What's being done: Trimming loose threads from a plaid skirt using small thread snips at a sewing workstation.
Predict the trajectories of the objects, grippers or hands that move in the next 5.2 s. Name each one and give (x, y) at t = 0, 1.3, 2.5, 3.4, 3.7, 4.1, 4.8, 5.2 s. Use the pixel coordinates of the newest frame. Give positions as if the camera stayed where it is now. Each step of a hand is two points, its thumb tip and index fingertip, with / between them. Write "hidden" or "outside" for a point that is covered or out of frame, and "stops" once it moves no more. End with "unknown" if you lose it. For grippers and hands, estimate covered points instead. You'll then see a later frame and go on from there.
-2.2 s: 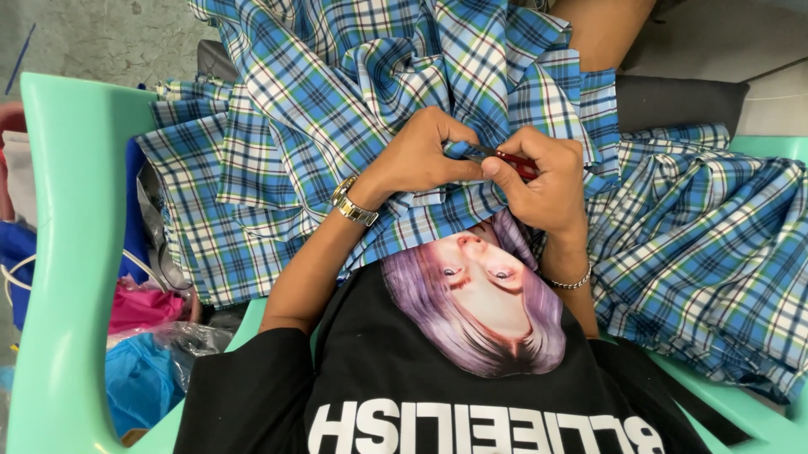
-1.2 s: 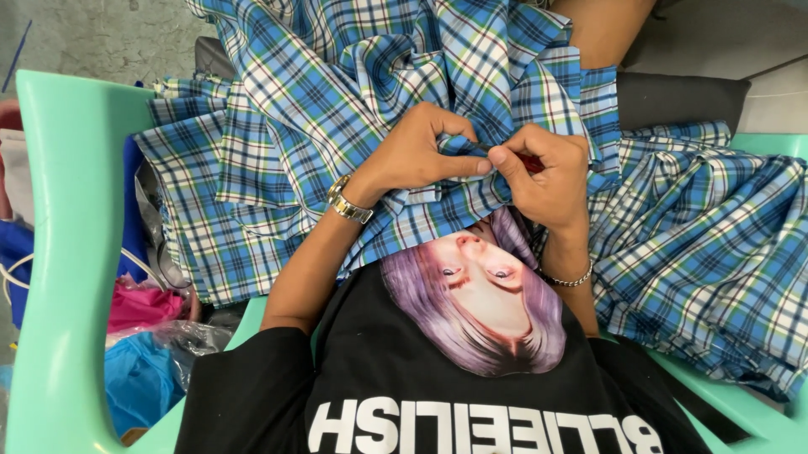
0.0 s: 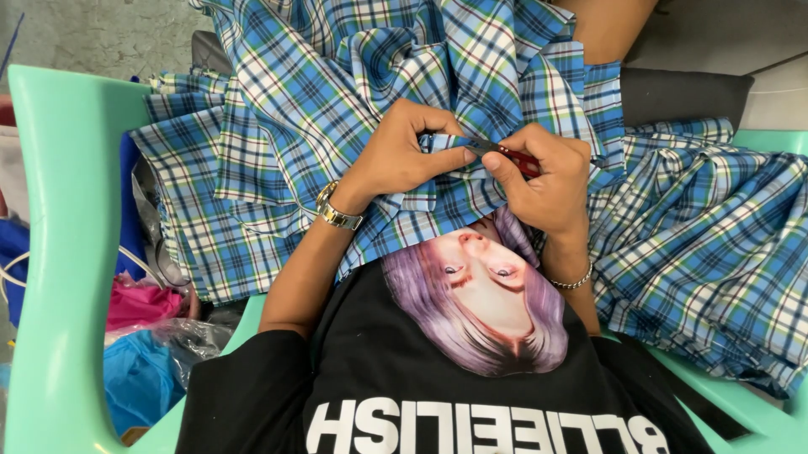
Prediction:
blue plaid skirt: (401, 86) (401, 87) (404, 88) (405, 89) (403, 89) (404, 86) (401, 87) (382, 61)
red thread snips: (508, 154) (506, 159) (503, 159) (503, 163) (501, 163) (502, 160) (498, 157) (517, 88)
left hand: (478, 147)/(474, 155) (481, 158)/(476, 165) (478, 160)/(459, 167) (477, 164)/(464, 170) (474, 164)/(465, 170) (475, 159)/(468, 165) (469, 158)/(460, 164) (480, 102)/(460, 106)
right hand: (485, 151)/(500, 151) (481, 153)/(496, 160) (478, 157)/(492, 157) (478, 159)/(491, 164) (477, 161)/(489, 164) (478, 157)/(491, 161) (473, 154)/(488, 157) (503, 91)/(498, 98)

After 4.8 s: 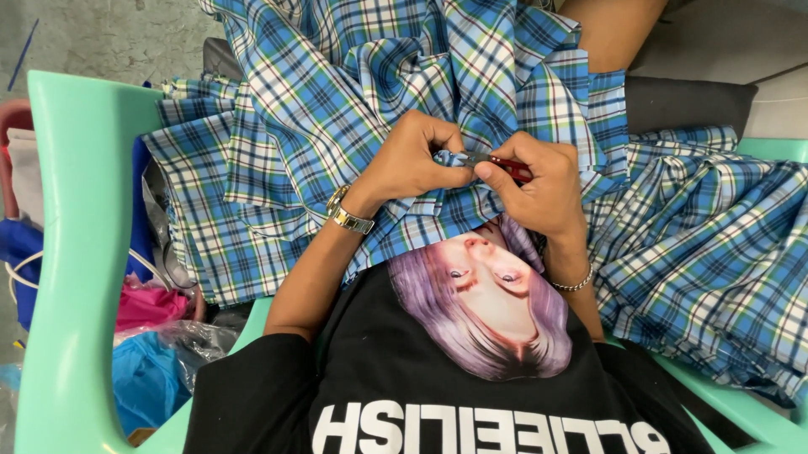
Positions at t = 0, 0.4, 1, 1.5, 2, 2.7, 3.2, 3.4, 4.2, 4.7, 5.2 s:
blue plaid skirt: (408, 95) (389, 69) (391, 69) (390, 71) (389, 70) (390, 70) (390, 69) (391, 69) (391, 69) (397, 71) (412, 64)
red thread snips: (502, 164) (521, 96) (493, 108) (488, 110) (486, 110) (491, 113) (488, 111) (485, 111) (521, 87) (515, 100) (523, 95)
left hand: (474, 165)/(465, 170) (485, 110)/(465, 114) (470, 115)/(450, 114) (466, 114)/(448, 112) (464, 114)/(446, 111) (469, 115)/(440, 113) (466, 118)/(440, 114) (464, 119)/(439, 115) (480, 104)/(440, 120) (434, 55)/(455, 60) (430, 144)/(442, 104)
right hand: (478, 160)/(493, 164) (507, 100)/(502, 106) (479, 109)/(478, 109) (472, 109)/(478, 112) (471, 109)/(478, 113) (469, 108)/(478, 115) (468, 108)/(476, 116) (466, 109)/(476, 116) (512, 91)/(493, 101) (496, 87)/(511, 118) (504, 84)/(514, 116)

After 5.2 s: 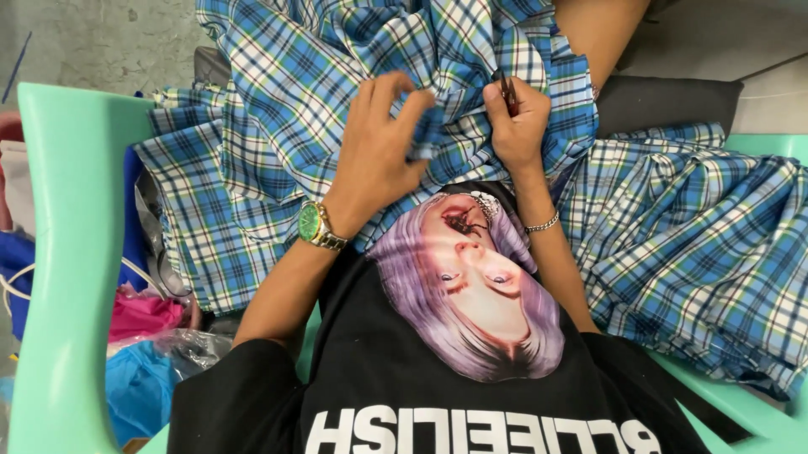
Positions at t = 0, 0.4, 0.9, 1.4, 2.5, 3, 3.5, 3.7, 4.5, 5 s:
blue plaid skirt: (398, 68) (398, 83) (389, 84) (390, 81) (396, 72) stops
red thread snips: (509, 96) (518, 95) (526, 97) (521, 113) hidden hidden hidden (498, 85) (465, 113) (468, 117)
left hand: (418, 146)/(428, 106) (415, 117)/(414, 123) (414, 118)/(405, 134) (420, 88)/(416, 92) (428, 114)/(425, 112) (431, 113)/(413, 123) (435, 110)/(383, 121) (436, 111)/(385, 122) (433, 113)/(430, 110) (434, 115)/(433, 110)
right hand: (490, 86)/(501, 117) (497, 88)/(497, 117) (502, 85)/(517, 124) (497, 102)/(513, 137) (616, 125)/(562, 156) unknown

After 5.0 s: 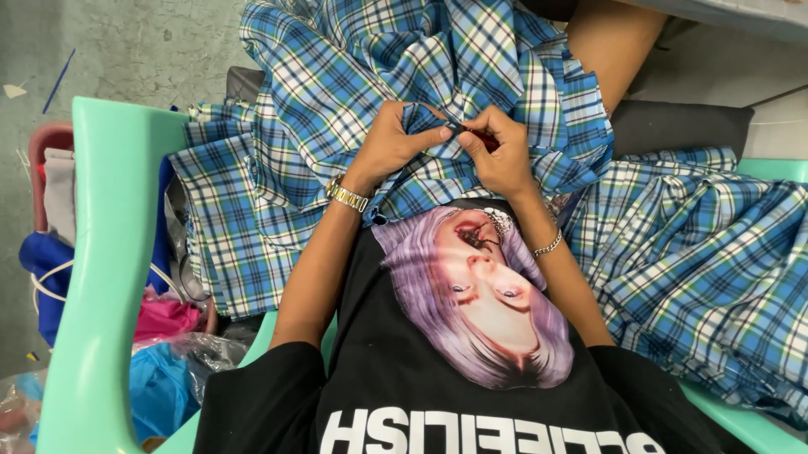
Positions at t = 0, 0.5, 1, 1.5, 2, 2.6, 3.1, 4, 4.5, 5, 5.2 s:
left hand: (449, 133)/(448, 128) (449, 131)/(450, 128) (454, 130)/(451, 128) (455, 133)/(450, 133) (454, 130)/(446, 136) (452, 130)/(448, 132) (455, 132)/(447, 137) (453, 137)/(437, 145) (453, 141)/(437, 147) (454, 137)/(448, 138) (452, 138)/(448, 137)

